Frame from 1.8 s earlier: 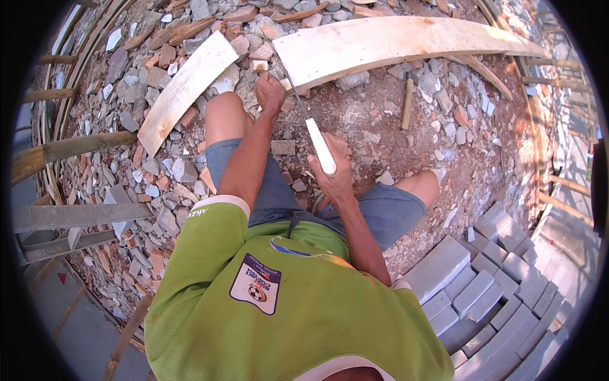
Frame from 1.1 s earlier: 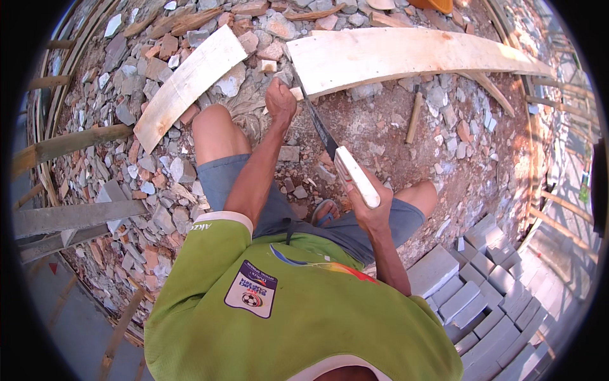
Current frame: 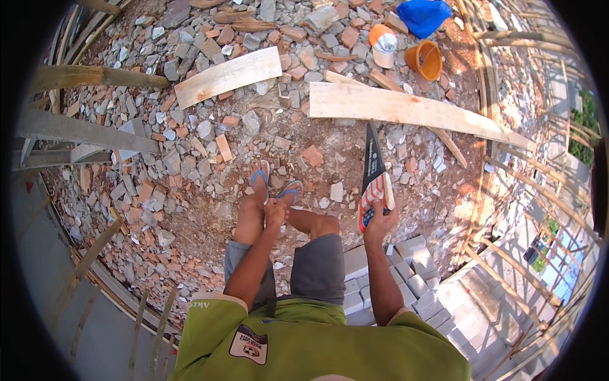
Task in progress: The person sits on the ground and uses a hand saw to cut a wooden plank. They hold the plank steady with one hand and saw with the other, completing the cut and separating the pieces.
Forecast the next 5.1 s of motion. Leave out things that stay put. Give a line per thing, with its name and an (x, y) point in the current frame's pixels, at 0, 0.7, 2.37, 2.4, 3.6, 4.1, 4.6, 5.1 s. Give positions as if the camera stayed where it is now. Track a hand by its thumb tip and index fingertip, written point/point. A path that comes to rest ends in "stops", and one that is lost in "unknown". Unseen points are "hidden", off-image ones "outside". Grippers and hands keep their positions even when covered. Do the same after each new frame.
hand saw: (374, 171) (369, 225) (368, 204) (363, 202) (355, 190) stops
long plank with side rails: (419, 110) (419, 110) (419, 110) (419, 110) (402, 112) (416, 120) (410, 115) (403, 104)
left hand: (280, 203)/(282, 202) (214, 208)/(214, 208) (259, 154)/(253, 149) (262, 147)/(255, 142) (306, 110)/(302, 115) (311, 116)/(309, 122) (331, 99)/(317, 102) (331, 92)/(317, 84)
right hand: (379, 198)/(383, 190) (369, 244)/(374, 238) (354, 220)/(367, 208) (349, 217)/(362, 205) (327, 155)/(323, 157) (347, 125)/(334, 129) (351, 129)/(338, 126) (352, 118)/(339, 111)

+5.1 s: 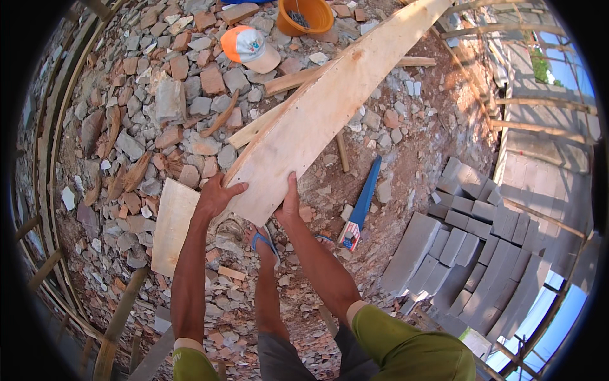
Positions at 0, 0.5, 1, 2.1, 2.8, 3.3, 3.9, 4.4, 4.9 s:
long plank with side rails: (328, 100) (339, 75) (366, 83) (305, 72) (272, 55) (272, 57) (317, 45) (301, 52) (302, 43)
left hand: (247, 187)/(230, 184) (243, 206)/(214, 187) (278, 255)/(243, 216) (196, 156)/(203, 147) (158, 132)/(169, 128) (160, 134)/(175, 131) (174, 138)/(175, 136) (172, 140)/(173, 138) (166, 145)/(161, 145)
right hand: (294, 173)/(278, 170) (286, 164)/(260, 153) (273, 160)/(249, 147) (330, 101)/(324, 114) (340, 182)/(345, 176) (321, 134)/(330, 131) (328, 37)/(339, 45) (362, 21)/(357, 32) (356, 20)/(357, 26)

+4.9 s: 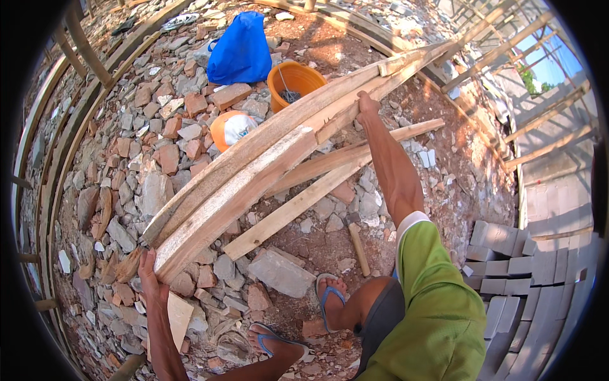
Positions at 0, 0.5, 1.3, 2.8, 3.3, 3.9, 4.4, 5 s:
long plank with side rails: (300, 129) (304, 139) (293, 193) (257, 167) (250, 209) (216, 173) (241, 168) (223, 178)
short pale wooden batten: (300, 204) (300, 204) (300, 204) (300, 204) (300, 204) (300, 204) (297, 200) (349, 175)
left hand: (148, 252)/(147, 247) (159, 267)/(167, 261) (148, 338)/(151, 330) (128, 315)/(122, 302) (151, 331)/(144, 317) (105, 315)/(100, 301) (120, 321)/(115, 309) (115, 315)/(111, 304)
right hand: (357, 90)/(359, 98) (347, 108)/(349, 112) (316, 175)/(320, 175) (287, 158)/(284, 156) (311, 285)/(312, 246) (302, 242)/(302, 218) (269, 227)/(255, 217) (297, 275)/(293, 241)

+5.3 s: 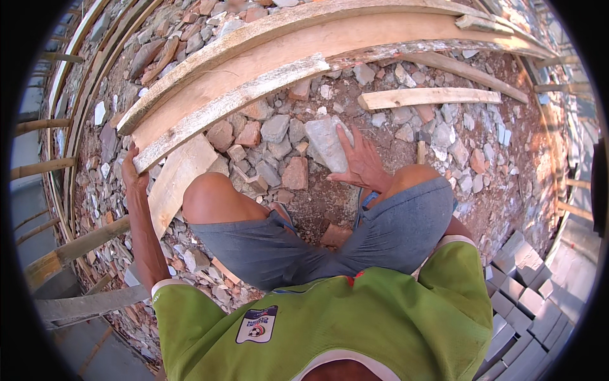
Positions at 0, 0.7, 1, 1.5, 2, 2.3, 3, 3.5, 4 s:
long plank with side rails: (309, 43) (309, 35) (313, 38) (317, 32) (321, 61) (326, 68) (341, 65) (371, 51) (371, 51)
rectangular gray brick: (330, 145) (331, 87) (328, 96) stops
flat gray concrete chunk: hidden (335, 147) (328, 144) (330, 114) (349, 98) (342, 104) stops
left hand: (134, 148)/(135, 140) (130, 144)/(131, 136) (134, 145)/(136, 137) (132, 145)/(134, 137) (152, 151)/(155, 149) (159, 163)/(164, 158) (158, 161)/(166, 155) (176, 110)/(158, 88) (251, 63)/(238, 47)
right hand: (334, 176)/(341, 127) (327, 111)/(343, 81) (332, 173)/(339, 130) (333, 135)/(357, 100) (341, 99)/(372, 71) (394, 128)/(408, 112) (361, 102)/(360, 75) (385, 111)/(397, 93) (405, 111)/(417, 103)

